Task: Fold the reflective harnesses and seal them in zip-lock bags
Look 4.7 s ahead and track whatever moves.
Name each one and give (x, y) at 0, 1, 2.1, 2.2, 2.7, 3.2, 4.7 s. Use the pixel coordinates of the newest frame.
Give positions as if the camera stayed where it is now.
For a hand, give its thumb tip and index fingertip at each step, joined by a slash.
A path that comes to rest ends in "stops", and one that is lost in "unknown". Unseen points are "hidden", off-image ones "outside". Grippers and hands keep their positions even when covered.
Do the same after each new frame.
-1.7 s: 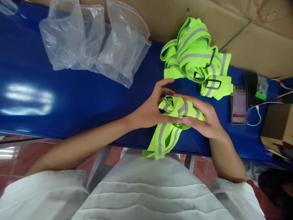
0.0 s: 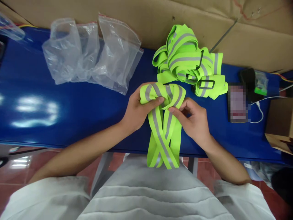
neon green reflective harness: (163, 110) (165, 105) (168, 116) (170, 117) (173, 110) (181, 104) (176, 110)
left hand: (164, 99)/(158, 88) (159, 92)/(163, 90) (178, 125)/(175, 108) (180, 130)/(180, 118) (183, 140)/(179, 129) (174, 130)/(175, 124) (184, 136)/(185, 123)
right hand: (169, 111)/(181, 115) (164, 112)/(165, 107) (175, 107)/(181, 109) (175, 105)/(181, 109) (181, 102)/(184, 100) (186, 98)/(191, 100) (185, 104)/(186, 97)

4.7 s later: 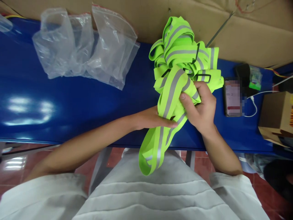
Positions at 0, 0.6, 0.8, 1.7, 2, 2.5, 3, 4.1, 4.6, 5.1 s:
neon green reflective harness: (173, 103) (169, 108) (164, 113) (172, 102) (175, 99) (169, 107) (164, 105) (183, 91) (178, 94) (176, 95)
left hand: (181, 128)/(182, 116) (170, 127)/(165, 134) (167, 130)/(163, 137) (170, 124)/(173, 122) (166, 120)/(164, 127) (168, 125)/(170, 130) (172, 121)/(172, 123) (174, 113)/(167, 96) (174, 114)/(166, 102) (172, 111)/(167, 107)
right hand: (182, 95)/(183, 90) (182, 92)/(177, 100) (171, 97)/(166, 104) (176, 98)/(175, 85) (185, 91)/(178, 85) (176, 95)/(165, 96) (159, 117)/(163, 95) (182, 90)/(183, 92) (176, 92)/(181, 96) (181, 90)/(174, 93)

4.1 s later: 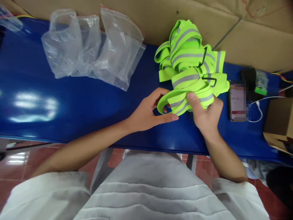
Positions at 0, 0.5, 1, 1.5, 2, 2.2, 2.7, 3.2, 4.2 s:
neon green reflective harness: (189, 95) (183, 98) (181, 99) (168, 119) (166, 100) (168, 98) (175, 99) (186, 93) (184, 102)
clear zip-lock bag: (119, 49) (119, 49) (119, 49) (119, 49) (119, 49) (119, 49) (119, 49) (118, 53) (155, 126)
left hand: (179, 117)/(172, 99) (178, 118)/(170, 105) (177, 114)/(171, 110) (168, 150)/(182, 99) (174, 119)/(164, 88) (173, 108)/(164, 90) (174, 106)/(172, 94) (136, 56)/(107, 7) (170, 127)/(173, 76)
right hand: (188, 94)/(188, 96) (182, 95)/(186, 99) (187, 94)/(178, 97) (174, 105)/(154, 111) (176, 102)/(171, 91) (165, 112)/(170, 91) (171, 107)/(176, 91) (182, 98)/(185, 85) (179, 108)/(174, 95)

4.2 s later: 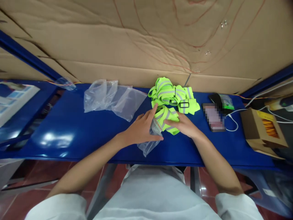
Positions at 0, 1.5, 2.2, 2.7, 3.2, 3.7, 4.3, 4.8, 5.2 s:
neon green reflective harness: (167, 119) (169, 128) (167, 130) (162, 130) (159, 129) (158, 129) (159, 126) (159, 128) (152, 134)
clear zip-lock bag: (149, 137) (140, 128) (140, 131) (137, 125) (133, 122) (149, 134) (147, 134) (149, 135) (147, 139)
left hand: (161, 139)/(157, 104) (161, 141)/(171, 118) (162, 145)/(170, 119) (163, 144)/(167, 112) (157, 143)/(164, 116) (162, 129)/(161, 118) (164, 129)/(161, 123) (165, 132)/(164, 123) (163, 132)/(165, 124)
right hand: (164, 122)/(161, 115) (166, 124)/(167, 125) (165, 124)/(164, 122) (160, 138)/(156, 124) (160, 138)/(155, 122) (163, 117)/(167, 124) (163, 121)/(168, 120) (163, 128)/(168, 125) (163, 137)/(159, 136)

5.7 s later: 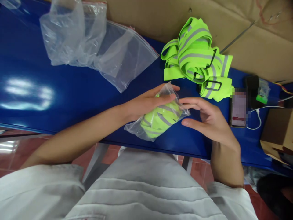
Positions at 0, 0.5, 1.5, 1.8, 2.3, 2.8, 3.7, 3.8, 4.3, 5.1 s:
neon green reflective harness: (160, 117) (157, 123) (158, 122) (160, 125) (163, 132) (162, 133) (164, 137) (165, 136) (164, 139) (163, 129)
clear zip-lock bag: (158, 114) (158, 118) (156, 118) (159, 121) (160, 128) (159, 129) (161, 134) (162, 133) (162, 136) (160, 126)
left hand: (179, 96)/(180, 91) (180, 96)/(179, 95) (170, 94)/(170, 96) (171, 97)/(171, 98) (174, 106)/(174, 106) (173, 106)/(172, 107) (175, 108)/(175, 108) (174, 107)/(174, 107) (176, 113)/(173, 113) (169, 95)/(168, 103)
right hand: (179, 122)/(178, 102) (175, 120)/(174, 98) (187, 107)/(189, 111) (184, 110)/(186, 112) (181, 112)/(183, 115) (179, 114)/(179, 114) (179, 113)/(179, 115) (180, 112)/(180, 114) (177, 115)/(177, 115) (182, 114)/(180, 114)

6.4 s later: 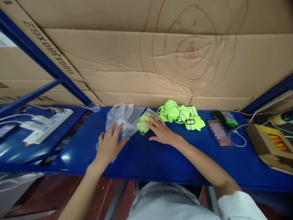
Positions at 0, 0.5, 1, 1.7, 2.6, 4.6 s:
clear zip-lock bag: (117, 136) (118, 147) stops
neon green reflective harness: (171, 110) (172, 107) (174, 128) (173, 138) (176, 137) (166, 125)
left hand: (126, 136)/(121, 124) (145, 135)/(143, 125) (174, 134)/(166, 119) (169, 133)/(172, 134) (173, 137)/(169, 128) (153, 120)/(152, 118)
right hand: (151, 136)/(146, 120) (171, 106)/(171, 102) (183, 119)/(178, 120) (176, 152)/(185, 121) (182, 129)/(184, 130) unknown

